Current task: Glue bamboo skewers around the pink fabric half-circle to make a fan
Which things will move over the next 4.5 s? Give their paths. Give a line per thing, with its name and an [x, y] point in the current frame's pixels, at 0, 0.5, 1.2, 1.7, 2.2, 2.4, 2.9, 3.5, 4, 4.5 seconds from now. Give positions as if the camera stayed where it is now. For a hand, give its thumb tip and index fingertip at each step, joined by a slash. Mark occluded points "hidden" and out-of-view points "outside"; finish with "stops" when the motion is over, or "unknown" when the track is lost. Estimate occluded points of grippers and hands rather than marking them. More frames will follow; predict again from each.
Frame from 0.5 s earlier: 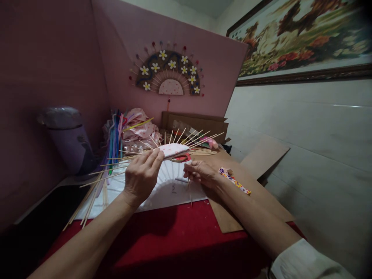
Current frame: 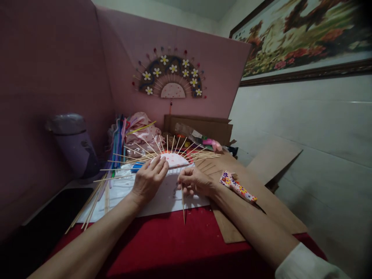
pink fabric half-circle fan with skewers: [172, 161] [172, 162] [171, 167] stops
short bamboo skewer: [183, 204] [183, 200] [184, 179] [181, 178] [176, 170] [173, 169] [172, 168] [172, 167] stops
left hand: [164, 170]/[168, 163] [164, 171]/[170, 166] [177, 177]/[176, 183] [183, 186]/[177, 192] [178, 178]/[174, 187] [175, 176]/[172, 183] [173, 175]/[171, 182] [173, 173]/[170, 182] [172, 173]/[170, 181] [172, 172]/[169, 178]
right hand: [179, 177]/[180, 182] [183, 174]/[181, 179] [187, 167]/[184, 172] [194, 158]/[194, 163] [194, 157]/[198, 164] [188, 178]/[187, 179] [184, 228]/[179, 233] [186, 177]/[187, 180] [191, 188]/[186, 190] [188, 187]/[185, 187]

